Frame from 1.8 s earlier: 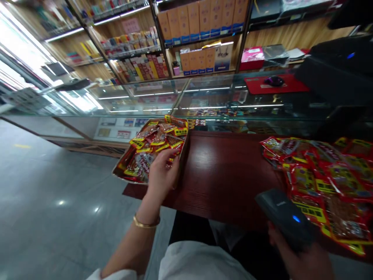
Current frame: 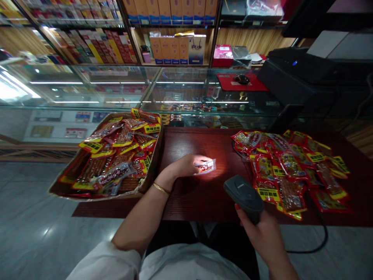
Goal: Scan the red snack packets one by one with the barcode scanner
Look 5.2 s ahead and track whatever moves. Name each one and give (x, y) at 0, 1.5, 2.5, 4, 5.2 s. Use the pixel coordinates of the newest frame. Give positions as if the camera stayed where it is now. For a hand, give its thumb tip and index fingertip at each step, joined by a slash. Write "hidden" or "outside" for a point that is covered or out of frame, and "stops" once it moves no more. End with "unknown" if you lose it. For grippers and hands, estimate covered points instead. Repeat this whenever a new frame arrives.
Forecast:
black barcode scanner: (244, 197) (272, 211) (254, 203) (240, 198) (239, 199)
narrow silver snack packet: (204, 166) (253, 139) hidden hidden hidden
narrow silver snack packet: (114, 175) (114, 175) (182, 147) (202, 163) (201, 172)
left hand: (203, 174)/(213, 163) (257, 147)/(258, 136) (187, 155)/(186, 149) (202, 173)/(211, 165) (206, 177)/(215, 165)
right hand: (237, 207)/(238, 210) (262, 221)/(257, 225) (244, 217)/(243, 212) (236, 210)/(234, 203) (235, 210)/(234, 202)

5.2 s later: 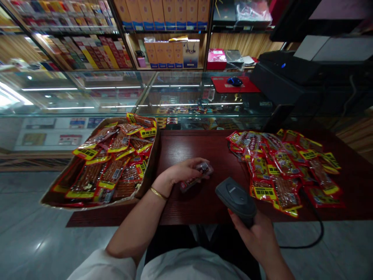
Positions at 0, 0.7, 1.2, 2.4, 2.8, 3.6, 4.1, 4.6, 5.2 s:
black barcode scanner: (235, 200) (264, 210) (241, 198) (240, 199) (238, 198) (233, 198) (270, 215) (258, 211) (248, 205)
narrow silver snack packet: (197, 174) (260, 142) hidden hidden hidden hidden hidden hidden hidden
small red and yellow snack stick packet: hidden hidden hidden hidden (198, 159) (199, 160) (276, 154) hidden hidden
left hand: (202, 179)/(210, 166) (266, 140)/(268, 134) (125, 169)/(132, 161) unknown
right hand: (231, 211)/(230, 203) (256, 219)/(253, 211) (234, 213)/(234, 214) (233, 212)/(234, 213) (236, 211)/(234, 203) (234, 211)/(230, 201) (265, 224)/(259, 219) (255, 223)/(251, 219) (241, 221)/(241, 219)

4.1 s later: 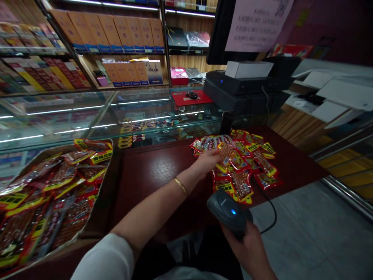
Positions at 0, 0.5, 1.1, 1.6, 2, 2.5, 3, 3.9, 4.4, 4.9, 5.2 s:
black barcode scanner: (227, 212) (220, 211) (214, 207) (212, 208) (208, 208) (197, 211) (195, 212) (218, 213) (216, 210) (214, 208) (212, 208)
narrow silver snack packet: (54, 224) (54, 224) (49, 223) (145, 172) (159, 173) (161, 176) (161, 176) (208, 146) hidden hidden hidden
red snack packet with yellow center: hidden hidden hidden (23, 246) (23, 246) (23, 246) (23, 246) (23, 246) (38, 239) (23, 221) (156, 175)
left hand: (222, 159)/(226, 155) (175, 170)/(180, 163) (49, 235)/(47, 233) (141, 165)/(152, 169) (158, 170)/(167, 170) (160, 169)/(169, 171) (162, 177)/(169, 170) (210, 153)/(212, 146) (46, 233)/(44, 220) (48, 205)/(41, 204) (158, 174)/(158, 166)
right hand: (224, 222)/(220, 219) (217, 225)/(216, 221) (208, 226)/(211, 224) (207, 224)/(208, 220) (203, 222)/(204, 217) (194, 226)/(194, 220) (195, 225)/(193, 213) (216, 226)/(213, 217) unknown

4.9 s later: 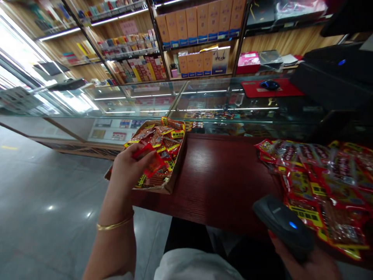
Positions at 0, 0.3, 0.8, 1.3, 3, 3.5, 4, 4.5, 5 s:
black barcode scanner: (282, 224) (284, 223) (273, 214) (275, 209) hidden hidden (284, 221) (292, 223) (280, 219)
red snack packet with yellow center: (149, 159) (232, 161) (229, 160) (235, 163) hidden hidden hidden hidden hidden
red and yellow snack stick packet: hidden hidden hidden hidden hidden (139, 148) (173, 148) (239, 170) (237, 180)
left hand: (157, 154)/(152, 152) (230, 160)/(230, 153) (230, 161)/(231, 154) (240, 166)/(239, 159) (144, 162)/(137, 152) (144, 153)/(146, 152) (155, 136)/(161, 134) (218, 163)/(229, 161) (226, 177)/(237, 161)
right hand: (276, 239)/(276, 235) (274, 236)/(273, 230) (265, 225)/(264, 221) (263, 219)/(262, 220) unknown

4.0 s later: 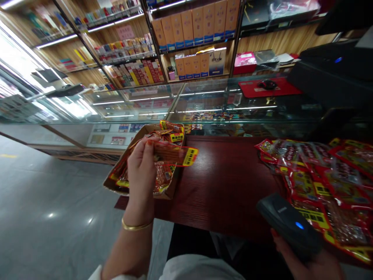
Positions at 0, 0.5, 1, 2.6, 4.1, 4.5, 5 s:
black barcode scanner: (288, 224) (296, 226) (284, 222) (293, 224) (288, 225) (282, 224) (266, 220)
red and yellow snack stick packet: (172, 153) (240, 172) (238, 182) (254, 160) hidden hidden hidden
red and yellow snack stick packet: hidden (161, 165) (161, 165) (161, 165) (158, 157) (236, 161) (229, 169)
left hand: (153, 142)/(159, 139) (218, 166)/(229, 163) (227, 180)/(238, 163) (251, 164)/(250, 159) (161, 159)/(157, 161) (233, 158)/(239, 158) (230, 164)/(233, 163)
right hand: (278, 238)/(276, 235) (281, 238)/(280, 235) (271, 233)/(271, 230) (287, 236)/(279, 225) (278, 238)/(278, 236) (277, 238)/(272, 230) (265, 234)/(261, 223)

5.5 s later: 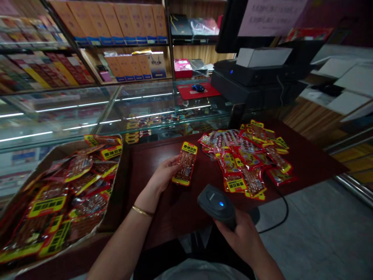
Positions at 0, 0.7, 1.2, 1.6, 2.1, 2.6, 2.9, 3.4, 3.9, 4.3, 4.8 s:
black barcode scanner: (217, 205) (226, 206) (223, 204) (222, 202) (220, 200) (215, 197) (215, 196) (214, 197) (213, 201) (215, 201) (235, 205)
red and yellow snack stick packet: (185, 163) (248, 135) (248, 135) (248, 135) (248, 135) (248, 135) (248, 135) (248, 135) (248, 135) (248, 135) hidden
red and yellow snack stick packet: (79, 167) (79, 167) (79, 167) (75, 168) (173, 159) (175, 165) (177, 164) (178, 164) (177, 165) (178, 164) (236, 151)
left hand: (185, 166)/(186, 156) (209, 155)/(213, 148) (63, 192)/(58, 171) (70, 180)/(80, 164) (163, 160)/(167, 156) (176, 173)/(177, 167) (175, 177)/(179, 168) (170, 175)/(177, 163) (169, 174)/(176, 164) (170, 172)/(176, 163) (230, 159)/(231, 147)
right hand: (216, 218)/(211, 206) (227, 219)/(222, 212) unknown

